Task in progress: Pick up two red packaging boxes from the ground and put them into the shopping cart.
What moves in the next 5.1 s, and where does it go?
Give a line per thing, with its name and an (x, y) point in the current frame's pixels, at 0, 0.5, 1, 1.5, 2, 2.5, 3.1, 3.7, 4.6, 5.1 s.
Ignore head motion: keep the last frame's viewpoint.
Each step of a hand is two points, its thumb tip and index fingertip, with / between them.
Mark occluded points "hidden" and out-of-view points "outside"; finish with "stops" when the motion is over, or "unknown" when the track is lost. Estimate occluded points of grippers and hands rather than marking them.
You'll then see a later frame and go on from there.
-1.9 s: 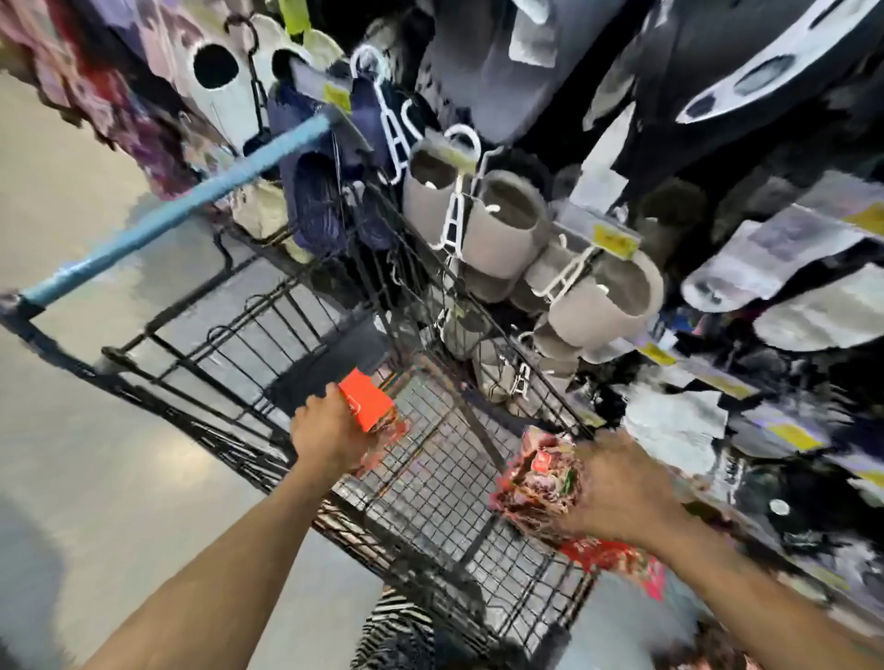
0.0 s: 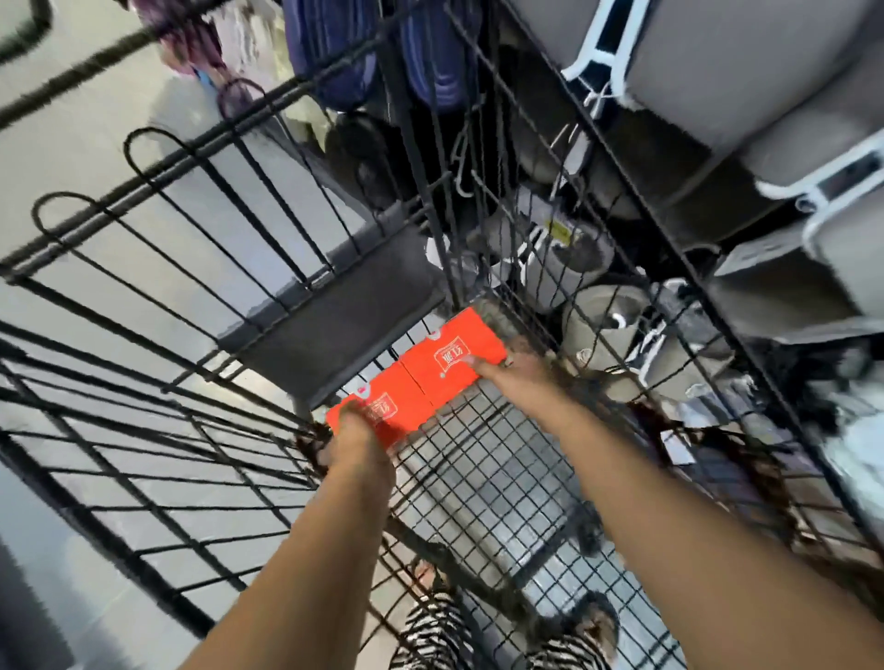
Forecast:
right hand: (463, 350)/(479, 351) outside outside outside outside outside outside outside unknown

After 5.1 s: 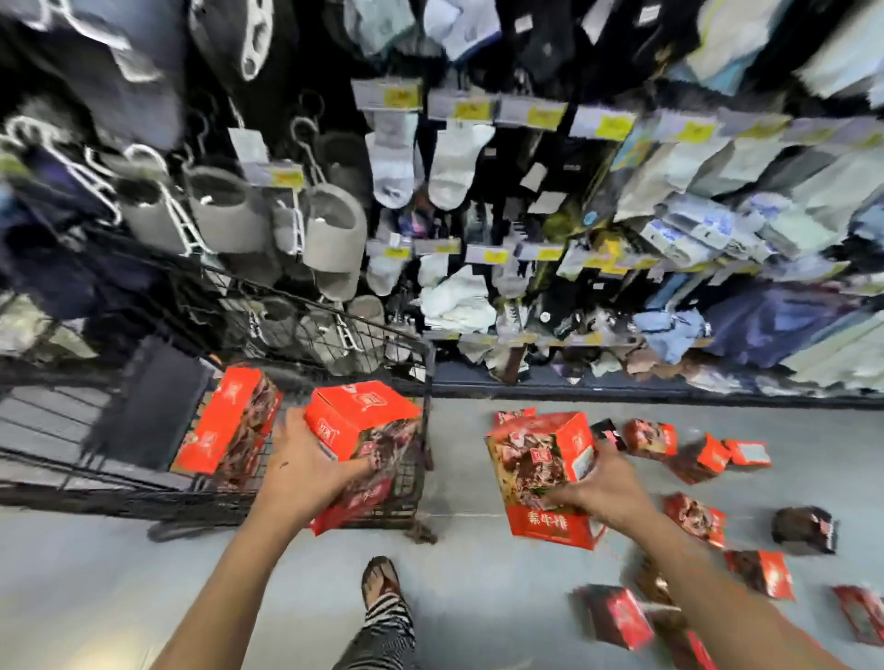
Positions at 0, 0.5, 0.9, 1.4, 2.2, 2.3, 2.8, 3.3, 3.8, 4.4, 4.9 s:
red steak box: (359, 445) (262, 403) (257, 401) (260, 430) (255, 448) (253, 450) (250, 451) stops
red steak box: (544, 478) (393, 359) (363, 360) (343, 384) (284, 389) (283, 400) (286, 406) (272, 398) stops
left hand: (375, 462)/(328, 423) (283, 409)/(227, 393) (282, 406)/(207, 417) (284, 441)/(235, 452) (239, 467)/(248, 465) (233, 460)/(244, 469) (233, 464)/(246, 469) (213, 441)/(230, 477) (341, 263)/(316, 261) (669, 523)/(651, 479) outside/(668, 645)
right hand: (538, 504)/(577, 460) (407, 379)/(418, 337) (385, 372)/(372, 339) (358, 402)/(357, 375) (316, 400)/(286, 375) (317, 404)/(286, 386) (313, 406)/(300, 395) (310, 402)/(306, 377) (419, 348)/(429, 330) (624, 665)/outside outside

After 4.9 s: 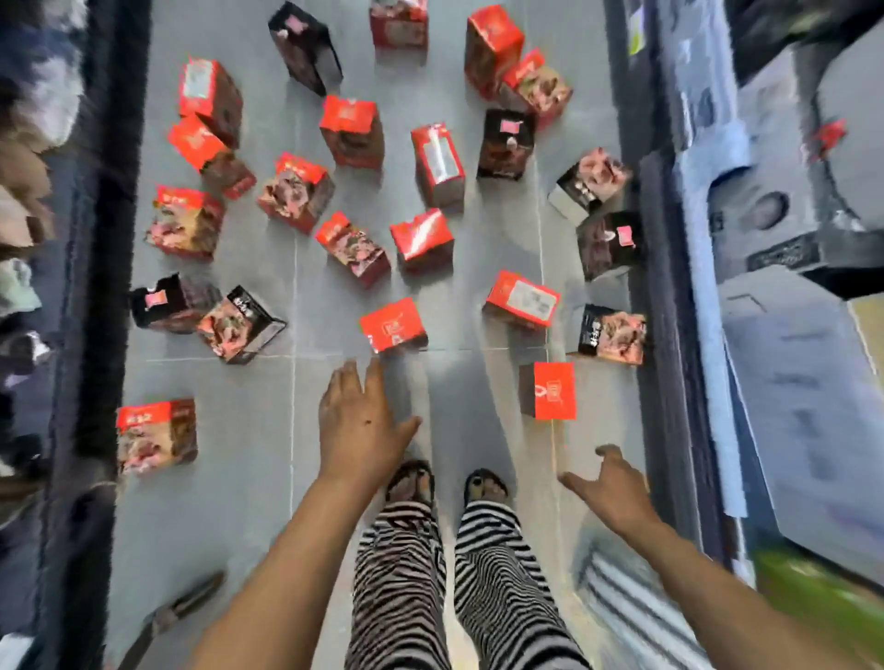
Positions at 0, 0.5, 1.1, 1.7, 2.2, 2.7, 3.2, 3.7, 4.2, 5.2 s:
red steak box: (394, 329) (407, 322) (417, 313) (406, 320) (215, 370) hidden hidden hidden hidden outside
red steak box: (548, 391) (550, 385) (521, 344) (514, 376) (548, 428) outside outside hidden hidden outside
left hand: (416, 410)/(367, 354) (421, 345)/(390, 296) (428, 321)/(410, 285) (420, 325)/(385, 289) (250, 387)/(127, 295) unknown
right hand: (557, 474)/(598, 454) (516, 405)/(550, 398) (501, 357)/(524, 339) (506, 385)/(546, 377) (523, 437)/(605, 410) outside unknown

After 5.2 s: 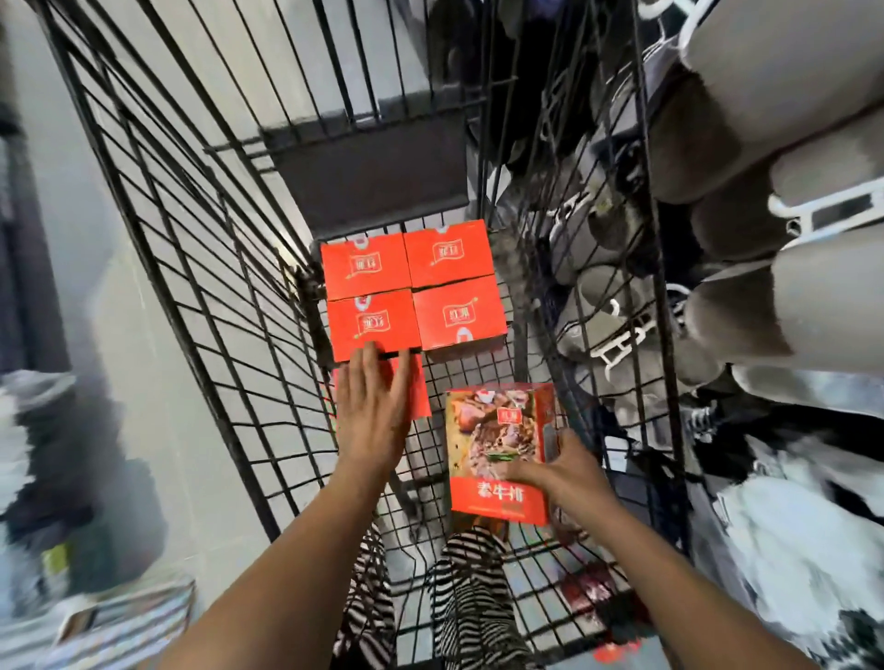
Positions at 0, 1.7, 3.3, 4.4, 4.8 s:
red steak box: (500, 453) (473, 381) hidden hidden hidden
left hand: (396, 429)/(394, 344) (402, 417)/(333, 355) outside outside outside
right hand: (501, 471)/(530, 441) (472, 408)/(494, 387) outside outside outside

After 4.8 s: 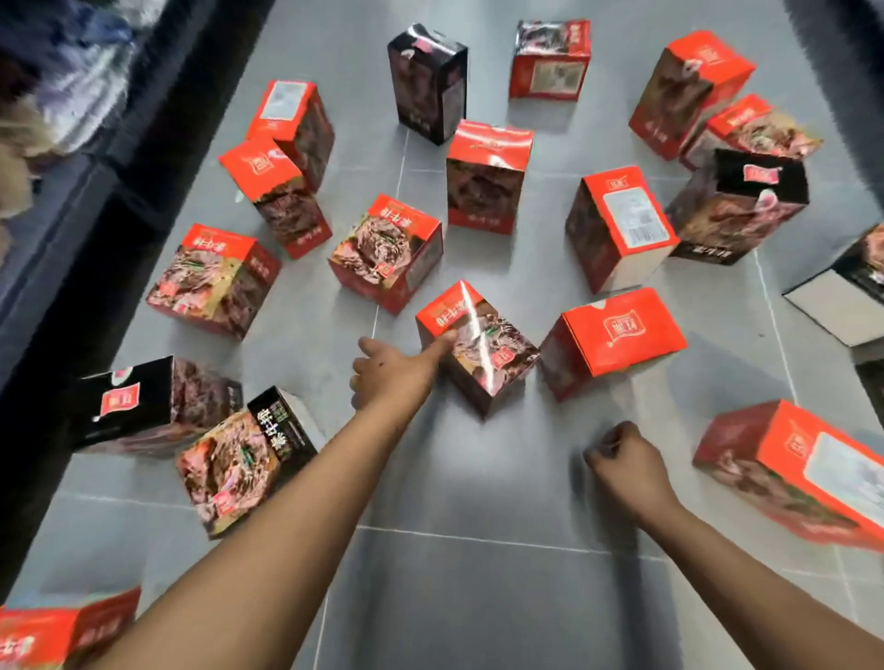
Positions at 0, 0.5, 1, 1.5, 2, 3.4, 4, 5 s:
red steak box: (478, 344) (482, 347) (459, 335) (449, 318) (470, 272) hidden hidden hidden
left hand: (453, 332)/(368, 342) (515, 416)/(529, 324) (474, 362)/(492, 289) (466, 336)/(460, 266) (498, 285)/(443, 228) unknown
right hand: (590, 453)/(606, 450) (615, 425)/(627, 421) (621, 391)/(650, 358) (574, 416)/(614, 388) (560, 390)/(607, 350) unknown

